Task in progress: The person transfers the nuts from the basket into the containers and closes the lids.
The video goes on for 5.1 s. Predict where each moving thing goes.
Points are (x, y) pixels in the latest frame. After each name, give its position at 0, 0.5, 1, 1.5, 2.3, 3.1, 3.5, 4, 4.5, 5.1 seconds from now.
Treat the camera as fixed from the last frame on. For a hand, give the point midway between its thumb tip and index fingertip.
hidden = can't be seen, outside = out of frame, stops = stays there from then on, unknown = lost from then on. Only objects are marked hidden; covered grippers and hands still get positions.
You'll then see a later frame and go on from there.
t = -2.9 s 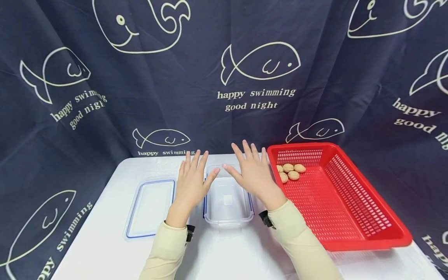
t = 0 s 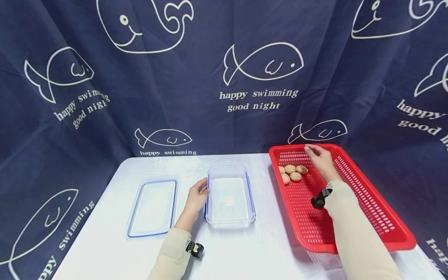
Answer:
tan walnut: (302, 169) (302, 169) (302, 169) (301, 169) (302, 166) (301, 155) (295, 149) (281, 140) (263, 139) (237, 145)
right hand: (312, 146) (309, 162) (309, 169) (308, 169) (309, 166) (307, 154) (302, 148) (289, 139) (269, 138) (243, 145)

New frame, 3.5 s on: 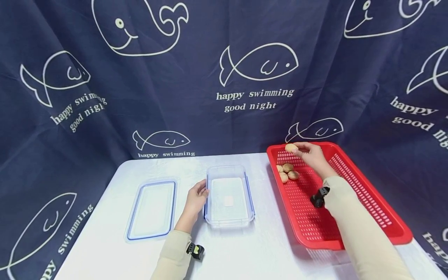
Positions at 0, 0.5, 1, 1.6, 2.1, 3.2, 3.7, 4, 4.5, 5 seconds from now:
tan walnut: (291, 148) (278, 139) (259, 138) (234, 145) (223, 152) (216, 167) (214, 170) (214, 173) (214, 181) (218, 180)
right hand: (299, 147) (285, 138) (266, 137) (241, 145) (229, 152) (221, 167) (219, 171) (219, 173) (220, 176) (223, 174)

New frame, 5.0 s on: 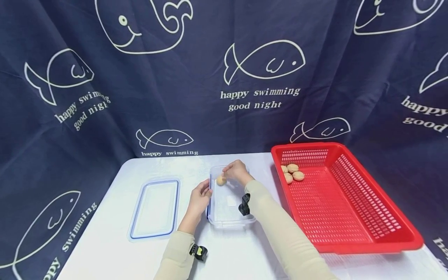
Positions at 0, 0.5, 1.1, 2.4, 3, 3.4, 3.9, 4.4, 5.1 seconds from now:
tan walnut: (298, 176) (298, 176) (298, 176) (298, 176) (297, 176) (298, 177) (298, 176) (300, 173) (297, 160)
right hand: (226, 174) (231, 153) (272, 133) (306, 162) (304, 174) (303, 175) (303, 174) (306, 171) (304, 158)

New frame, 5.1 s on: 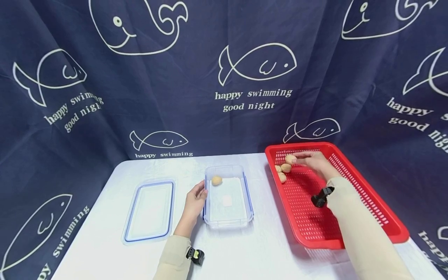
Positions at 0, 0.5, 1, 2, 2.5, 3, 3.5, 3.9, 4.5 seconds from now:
tan walnut: (290, 159) (282, 149) (262, 146) (217, 172) (212, 194) (214, 203) (214, 209) stops
right hand: (297, 157) (288, 148) (270, 144) (222, 171) (219, 194) (219, 204) (219, 209) (218, 208) (216, 195)

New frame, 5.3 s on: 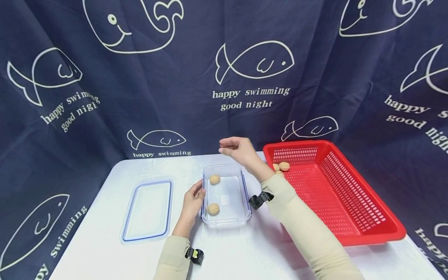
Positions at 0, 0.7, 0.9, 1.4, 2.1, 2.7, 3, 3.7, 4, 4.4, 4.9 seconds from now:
tan walnut: (281, 174) (281, 174) (281, 174) (281, 174) (281, 174) (280, 175) (280, 176) (281, 173) (283, 168) (283, 160) (278, 150)
right hand: (224, 147) (265, 134) (274, 137) (285, 147) (285, 162) (284, 173) (284, 176) (286, 172) (288, 168) (289, 158) (284, 148)

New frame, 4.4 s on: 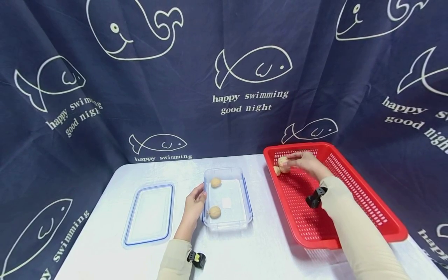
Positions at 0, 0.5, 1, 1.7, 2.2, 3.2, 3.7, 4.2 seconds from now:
tan walnut: (283, 162) (277, 152) (262, 146) (236, 149) (223, 158) (213, 180) (212, 185) (213, 188)
right hand: (289, 161) (284, 150) (268, 144) (243, 148) (229, 159) (218, 180) (217, 186) (217, 189)

